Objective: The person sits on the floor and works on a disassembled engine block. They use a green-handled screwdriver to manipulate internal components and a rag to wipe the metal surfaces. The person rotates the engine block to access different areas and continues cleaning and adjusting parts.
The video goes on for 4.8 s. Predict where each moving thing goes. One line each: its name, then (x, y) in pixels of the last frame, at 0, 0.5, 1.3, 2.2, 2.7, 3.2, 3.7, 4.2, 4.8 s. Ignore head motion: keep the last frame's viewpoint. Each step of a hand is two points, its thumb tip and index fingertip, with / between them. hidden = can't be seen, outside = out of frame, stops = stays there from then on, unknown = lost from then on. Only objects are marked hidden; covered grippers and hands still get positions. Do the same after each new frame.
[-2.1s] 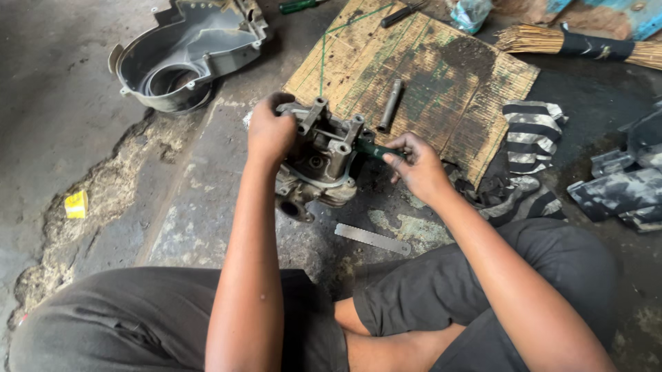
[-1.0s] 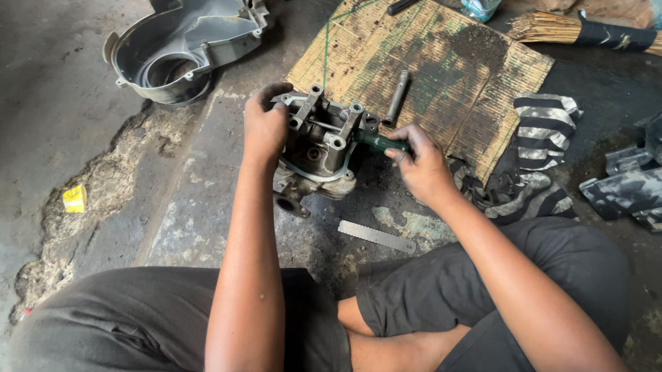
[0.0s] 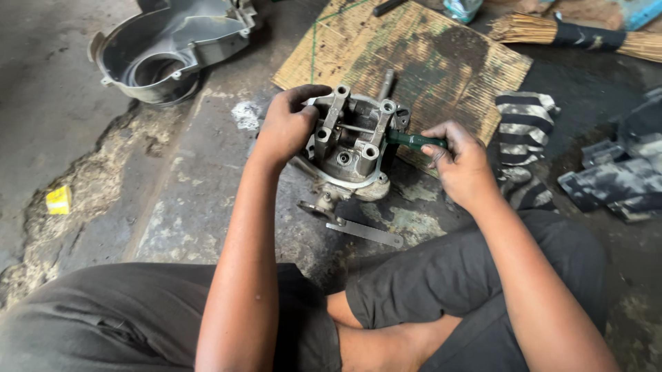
grey metal engine cylinder head: (350, 145) (339, 161) (341, 164) (350, 161) (406, 155) (401, 158) (403, 155) (403, 158) (406, 162)
green-handled screwdriver: (392, 136) (377, 161) (421, 165) (449, 170) stops
left hand: (311, 113)/(326, 94) (312, 134)/(314, 119) (306, 145)/(309, 137) (296, 135)/(301, 144) (353, 136)/(373, 121) (353, 125)/(358, 122) (369, 145)/(363, 148) (319, 170)/(314, 167) (380, 119)/(373, 133)
right hand: (425, 150)/(426, 137) (403, 174)/(400, 157) (452, 173)/(446, 165) (386, 161)/(388, 157) (443, 157)/(441, 155) (427, 137)/(452, 114) (431, 146)/(457, 130) (430, 147)/(456, 134) (430, 146)/(451, 174)

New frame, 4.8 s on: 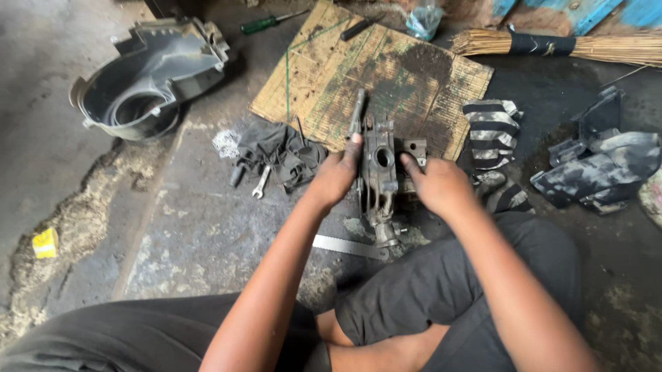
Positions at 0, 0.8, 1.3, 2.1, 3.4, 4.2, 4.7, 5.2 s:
grey metal engine cylinder head: (385, 174) (336, 155) stops
green-handled screwdriver: (424, 178) (424, 178) (420, 171) (371, 267) (377, 315) (364, 325) (359, 362) (346, 330)
left hand: (354, 136)/(351, 149) (333, 133)/(301, 124) (330, 128)/(298, 119) (328, 136)/(296, 126) (328, 129)/(300, 122) (322, 135)/(299, 129) stops
right hand: (405, 157)/(429, 181) (415, 152)/(428, 151) (447, 174)/(451, 158) (396, 280)/(402, 256) (392, 285)/(394, 262) (394, 275)/(388, 255) (369, 319)/(374, 297) (355, 301)/(356, 275)

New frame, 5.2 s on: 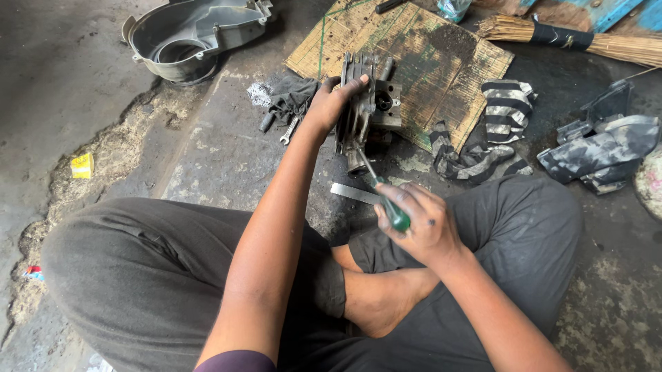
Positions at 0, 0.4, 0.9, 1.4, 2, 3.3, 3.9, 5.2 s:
grey metal engine cylinder head: (364, 106) (364, 108) (367, 106) (361, 110) (371, 105) (377, 99) stops
green-handled screwdriver: (379, 183) (371, 180) (376, 186) (385, 177) (386, 184) (490, 138) (481, 140) (491, 150)
left hand: (362, 79)/(335, 79) (360, 80)/(337, 82) (361, 80)/(337, 84) (355, 80)/(333, 84) (367, 80)/(342, 88) (336, 139)/(341, 139) (343, 137)/(335, 137) (341, 132)/(337, 131)
right hand: (373, 209)/(378, 186) (365, 203)/(370, 181) (370, 206)/(376, 187) (393, 200)/(395, 182) (389, 207)/(390, 186) (527, 147)/(510, 140) (518, 146)/(501, 142) (522, 157)/(511, 152)

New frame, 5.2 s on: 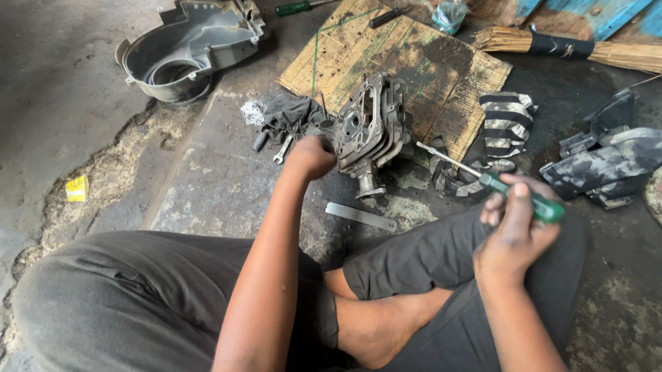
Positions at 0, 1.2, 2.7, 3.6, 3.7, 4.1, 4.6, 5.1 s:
green-handled screwdriver: (485, 179) (404, 204) (390, 202) (390, 226) (387, 227) (392, 229) (401, 226) (386, 225)
left hand: (333, 157)/(329, 155) (326, 135)/(324, 148) (387, 140)/(350, 114) (379, 141)/(345, 119) (378, 141)/(343, 119) (381, 140)/(340, 109) (375, 144)/(341, 118) (377, 140)/(348, 120)
right hand: (518, 186)/(507, 181) (407, 220)/(413, 202) (392, 211)/(396, 213) (391, 237)/(402, 241) (388, 242)/(399, 244) (391, 244)/(407, 245) (409, 239)/(421, 242) (382, 244)/(399, 245)

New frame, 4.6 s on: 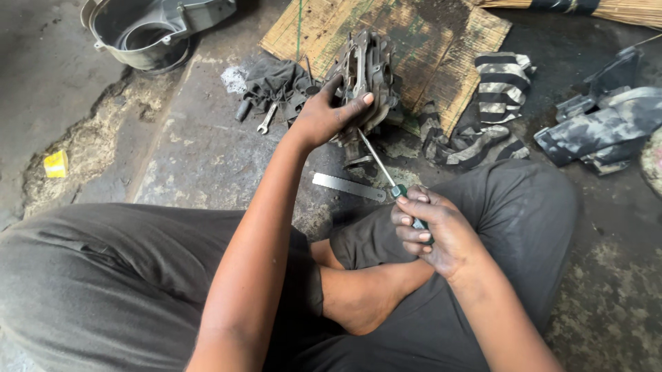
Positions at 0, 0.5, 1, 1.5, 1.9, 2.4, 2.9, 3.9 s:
green-handled screwdriver: (395, 188) (380, 188) (391, 198) (379, 192) (395, 190) (392, 196) (389, 200) (400, 169)
right hand: (403, 202)/(415, 204) (376, 207)/(393, 208) (393, 210)/(412, 217) (378, 204)/(395, 211) (398, 207)/(419, 209) (394, 211)/(413, 215) (389, 221)/(392, 222) (403, 202)/(403, 166)

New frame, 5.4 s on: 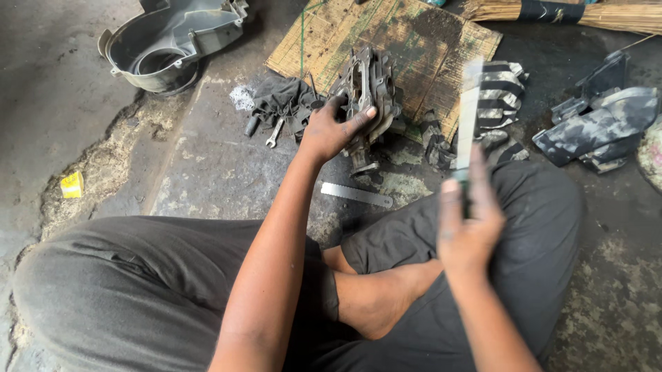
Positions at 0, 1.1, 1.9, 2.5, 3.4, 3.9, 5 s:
green-handled screwdriver: (462, 165) (411, 188) (401, 191) (390, 197) (395, 197) (439, 180) (402, 194)
right hand: (430, 191)/(450, 156) (411, 203)/(414, 176) (399, 200)/(401, 175) (392, 212)/(391, 185) (404, 205)/(393, 183) (431, 198)/(448, 162) (414, 212)/(406, 191)

